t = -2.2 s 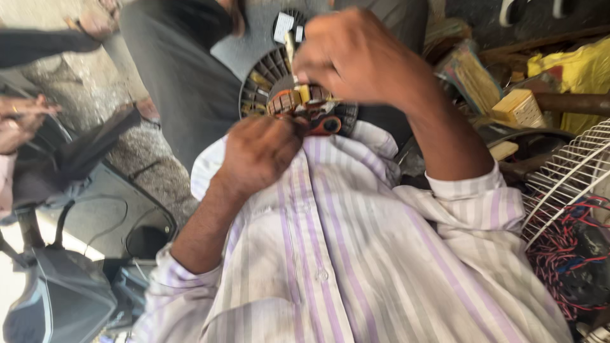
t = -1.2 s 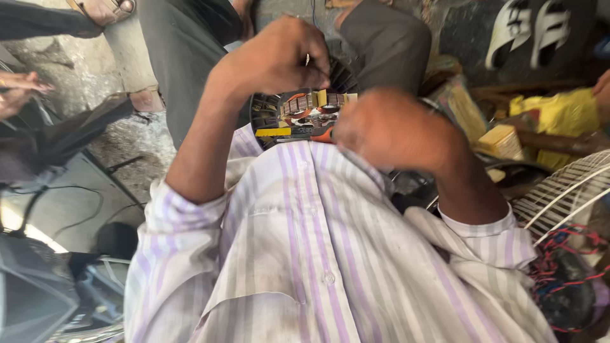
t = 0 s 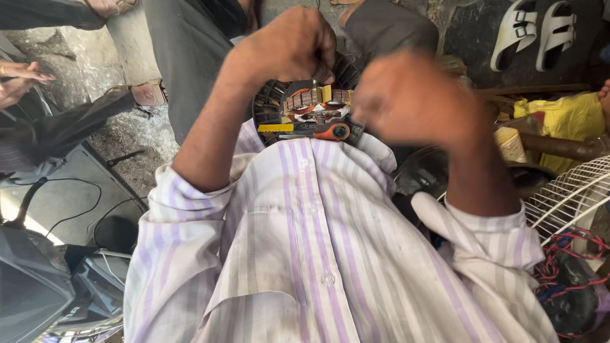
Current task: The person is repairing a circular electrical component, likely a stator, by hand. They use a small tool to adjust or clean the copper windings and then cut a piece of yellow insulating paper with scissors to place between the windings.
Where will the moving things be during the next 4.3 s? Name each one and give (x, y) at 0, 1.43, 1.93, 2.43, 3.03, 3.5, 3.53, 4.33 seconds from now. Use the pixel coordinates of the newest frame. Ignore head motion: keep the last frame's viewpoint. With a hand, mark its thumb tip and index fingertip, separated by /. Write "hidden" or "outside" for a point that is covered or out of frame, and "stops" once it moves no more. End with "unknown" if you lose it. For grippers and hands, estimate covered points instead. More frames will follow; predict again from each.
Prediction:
motor stator with copper windings and shaft: (315, 102) (318, 115) (318, 115) (322, 112) (330, 104) (330, 104) (330, 104) (308, 112)
left hand: (332, 78)/(334, 69) (309, 94)/(302, 91) (353, 72)/(336, 49) (337, 63)/(318, 63) (321, 88)/(323, 79) (334, 84)/(315, 86) (334, 82)/(319, 82) (336, 77)/(332, 64)
right hand: (356, 112)/(361, 108) (345, 157)/(345, 155) (384, 36)/(389, 35) unknown

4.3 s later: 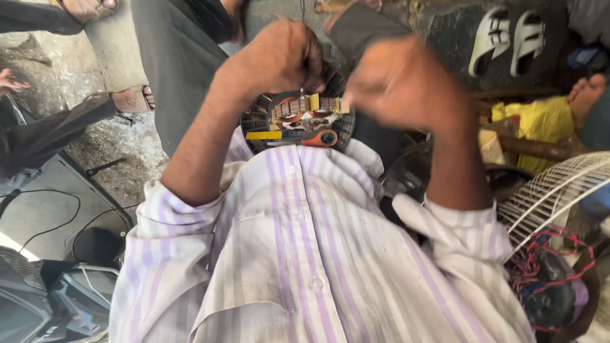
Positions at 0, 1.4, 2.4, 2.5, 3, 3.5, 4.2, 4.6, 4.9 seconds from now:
motor stator with copper windings and shaft: (307, 110) (314, 118) (296, 134) (286, 134) (271, 139) (267, 155) (291, 146) (293, 146) (303, 137)
thin copper wire: hidden hidden hidden (306, 101) (298, 82) hidden hidden hidden hidden
left hand: (332, 77)/(328, 65) (304, 140)/(312, 126) (300, 164)/(314, 157) (301, 154)/(306, 144) (298, 155)/(289, 146) (298, 152)/(299, 135) (304, 146)/(300, 133) (303, 141)/(298, 117) (311, 134)/(308, 114)
right hand: (337, 105)/(341, 99) (357, 52)/(353, 47) (328, 95)/(336, 82) (325, 102)/(332, 90) (301, 68)/(302, 58) (323, 74)/(315, 52) (302, 109)/(297, 103) (297, 105)/(295, 97) (296, 98)/(290, 94)

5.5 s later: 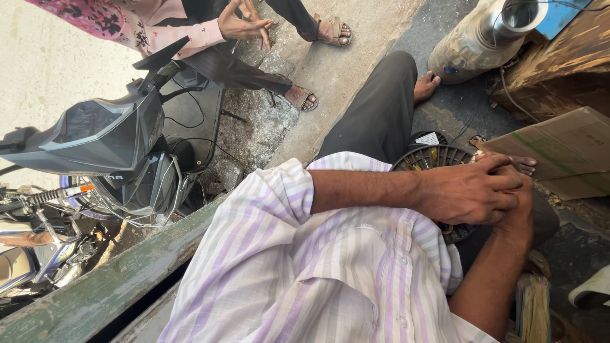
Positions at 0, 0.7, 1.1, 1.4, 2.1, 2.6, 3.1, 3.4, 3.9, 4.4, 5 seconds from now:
motor stator with copper windings and shaft: (480, 206) (470, 202) (458, 200) (455, 195) (453, 194) (455, 194) stops
left hand: (481, 221)/(489, 213) (466, 202)/(477, 193) (468, 182)/(483, 162) (433, 109)/(437, 105) (434, 140)/(433, 130) stops
right hand: (491, 167)/(483, 160) (477, 173)/(479, 169) (473, 178)/(477, 170) (471, 179)/(473, 174) (468, 177)/(471, 169) (469, 177)/(472, 170) (469, 177)/(472, 171) (471, 178)/(473, 171) stops

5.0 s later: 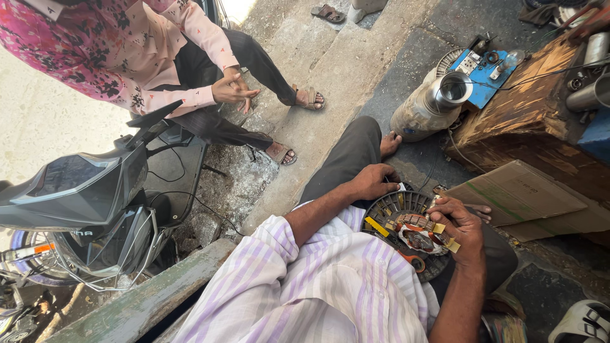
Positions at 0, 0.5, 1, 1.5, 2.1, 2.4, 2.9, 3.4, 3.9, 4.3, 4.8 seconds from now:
motor stator with copper windings and shaft: (421, 234) (419, 240) (417, 239) (441, 253) (426, 237) (424, 243) (425, 244) (426, 247) (433, 248) (438, 227) (474, 228)
thin copper wire: hidden (453, 214) (446, 241) (440, 231) (434, 220) (431, 215) (453, 209) hidden hidden hidden hidden
left hand: (397, 187)/(397, 181) (443, 221)/(426, 211) (433, 222)/(432, 217) (427, 258)/(438, 262) (406, 258)/(409, 248) (411, 245)/(414, 233) (413, 247)/(423, 240) (417, 247)/(433, 240) (420, 252)/(439, 240) (440, 210)/(444, 189) (478, 216)/(475, 209)
right hand: (433, 217)/(433, 211) (467, 218)/(470, 213) (453, 252)/(456, 247) (412, 290)/(411, 284) (436, 228)/(439, 224) (442, 214)/(445, 209) (469, 224)/(465, 223) (462, 226)/(460, 213) (437, 229)/(429, 221) (461, 209)/(468, 206) (497, 211)/(504, 208)

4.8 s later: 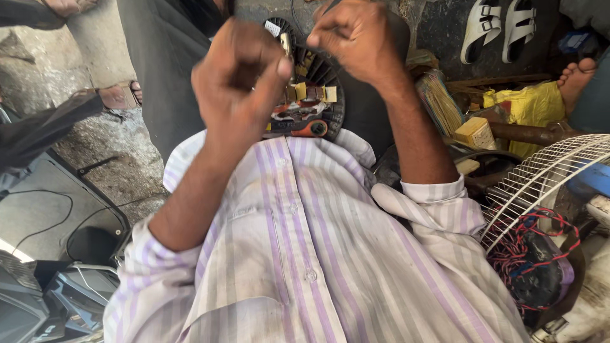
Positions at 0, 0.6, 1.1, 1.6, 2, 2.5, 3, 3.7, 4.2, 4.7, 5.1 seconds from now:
motor stator with copper windings and shaft: (301, 100) (309, 103) (310, 105) (304, 116) (319, 111) (309, 108) (300, 111) (303, 111) (303, 115) (303, 115) (309, 109)
left hand: (295, 83)/(286, 79) (310, 126)/(301, 124) (296, 125)/(292, 121) (313, 89)/(313, 82) (317, 95)/(307, 88) (306, 130)/(293, 126) (308, 137)/(307, 132) (296, 136)/(288, 141) (305, 114)/(305, 111) (317, 91)/(312, 80) (311, 89)/(298, 87)
right hand: (319, 46)/(322, 38) (311, 78)/(313, 70) (320, 148)/(324, 143) (337, 155)/(342, 151) (329, 56)/(334, 50) (309, 85)/(314, 78) (327, 131)/(330, 129) (314, 94)/(320, 87) (322, 143)/(322, 141) (330, 152)/(338, 149) (324, 58)/(331, 53)

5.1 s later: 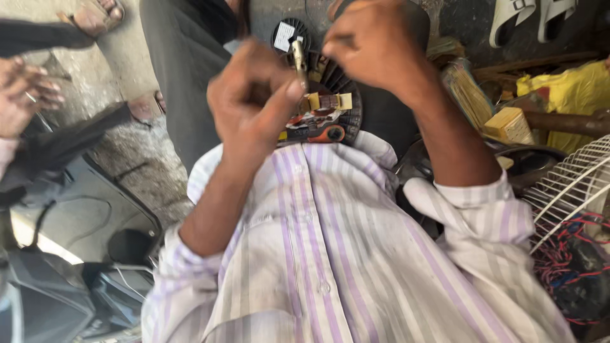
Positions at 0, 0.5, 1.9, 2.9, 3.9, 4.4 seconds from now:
motor stator with copper windings and shaft: (318, 107) (306, 109) (313, 108) (300, 106) (307, 108) (313, 112)
left hand: (320, 86)/(306, 84) (307, 139)/(298, 142) (315, 70)/(305, 72) (305, 141)/(297, 141) (333, 74)/(319, 65) (318, 101)/(303, 89)
right hand: (335, 48)/(343, 42) (324, 90)/(330, 84) (337, 62)/(344, 54) (328, 123)/(333, 118) (342, 95)/(346, 87) (313, 61)/(316, 53)

